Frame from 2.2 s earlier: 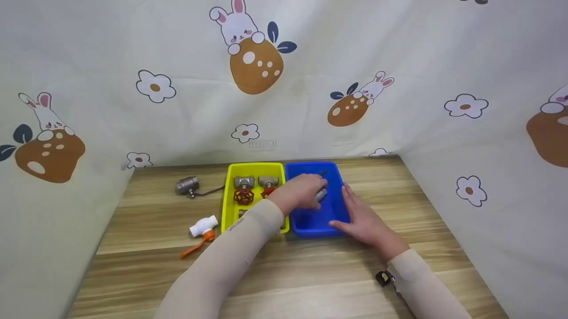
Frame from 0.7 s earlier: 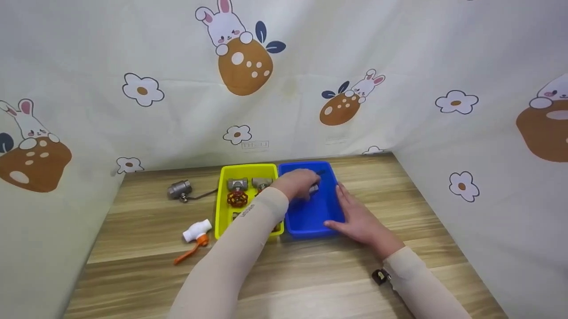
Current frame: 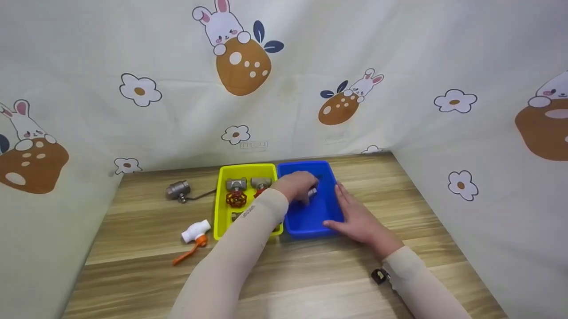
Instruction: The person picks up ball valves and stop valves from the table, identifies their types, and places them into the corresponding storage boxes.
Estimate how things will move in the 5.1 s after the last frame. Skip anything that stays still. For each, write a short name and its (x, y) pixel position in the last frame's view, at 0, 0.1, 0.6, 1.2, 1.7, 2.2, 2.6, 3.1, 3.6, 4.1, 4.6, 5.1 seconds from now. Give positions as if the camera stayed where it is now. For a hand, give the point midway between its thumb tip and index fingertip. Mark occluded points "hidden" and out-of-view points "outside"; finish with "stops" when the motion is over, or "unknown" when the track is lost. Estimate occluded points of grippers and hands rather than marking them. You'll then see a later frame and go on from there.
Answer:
left hand: (309, 201) (309, 201) (307, 200) (307, 202) (308, 201) (309, 200) (311, 198) (310, 192) (273, 185) (229, 177) (206, 178) (191, 177)

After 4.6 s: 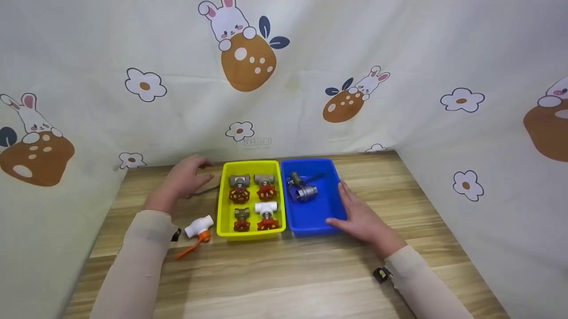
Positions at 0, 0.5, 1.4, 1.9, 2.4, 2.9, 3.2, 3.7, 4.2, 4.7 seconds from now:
large steel ball valve with dark lever: (190, 194) (190, 194) (190, 194) (186, 183) (186, 184) (186, 184) (187, 187) (187, 188) (187, 185) (189, 181)
left hand: (210, 173) (195, 173) (188, 174) (190, 182) (188, 188) (187, 188) (188, 192) (188, 195) (189, 196) (191, 191)

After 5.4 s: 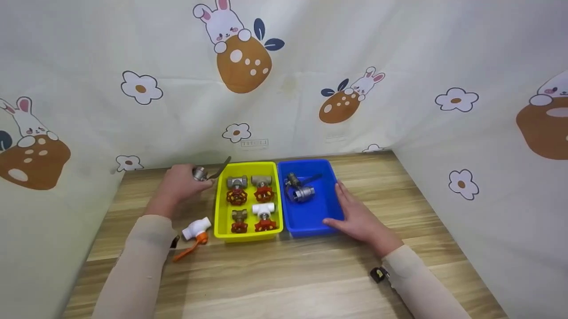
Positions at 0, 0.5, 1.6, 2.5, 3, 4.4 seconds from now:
large steel ball valve with dark lever: (199, 174) (212, 169) (254, 170) (290, 182) (301, 188) (308, 206)
left hand: (203, 183) (217, 179) (258, 182) (290, 196) (302, 199) (313, 199)

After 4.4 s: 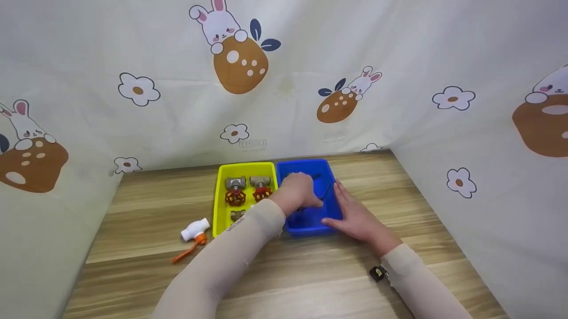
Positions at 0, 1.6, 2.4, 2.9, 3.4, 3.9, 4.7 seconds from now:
large steel ball valve with dark lever: (306, 206) (307, 219) (307, 221) (306, 221) (300, 216) stops
left hand: (312, 198) (305, 214) (305, 217) (303, 216) (306, 211) (297, 199) (244, 188)

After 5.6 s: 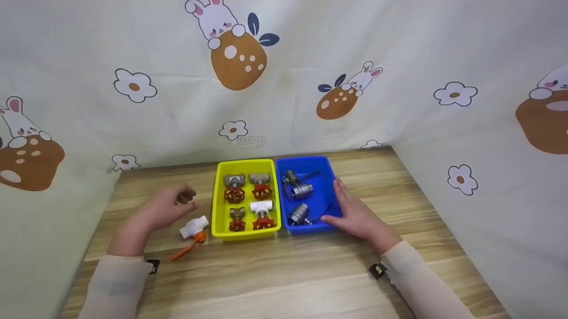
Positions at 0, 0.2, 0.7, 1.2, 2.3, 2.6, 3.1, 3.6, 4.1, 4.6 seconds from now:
white plastic ball valve with orange lever: (194, 229) (194, 229) (194, 229) (198, 228) (201, 226) (201, 226) (193, 216) (199, 205) (221, 192) (241, 184)
left hand: (196, 204) (194, 207) (198, 219) (203, 234) (203, 233) (201, 234) (197, 224) (205, 211) (226, 197) (246, 190)

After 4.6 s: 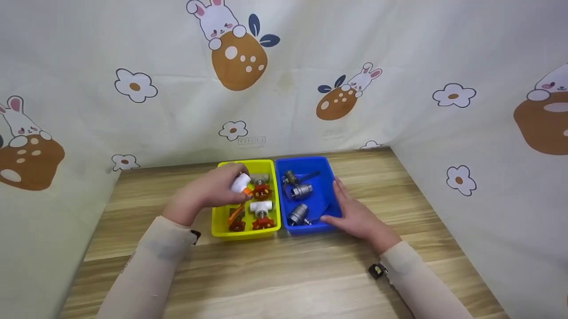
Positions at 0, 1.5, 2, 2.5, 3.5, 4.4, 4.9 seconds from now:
white plastic ball valve with orange lever: (241, 184) (313, 177) (324, 181) (326, 183) (326, 189) (324, 191) (323, 193)
left hand: (246, 190) (316, 181) (323, 186) (324, 190) (325, 193) stops

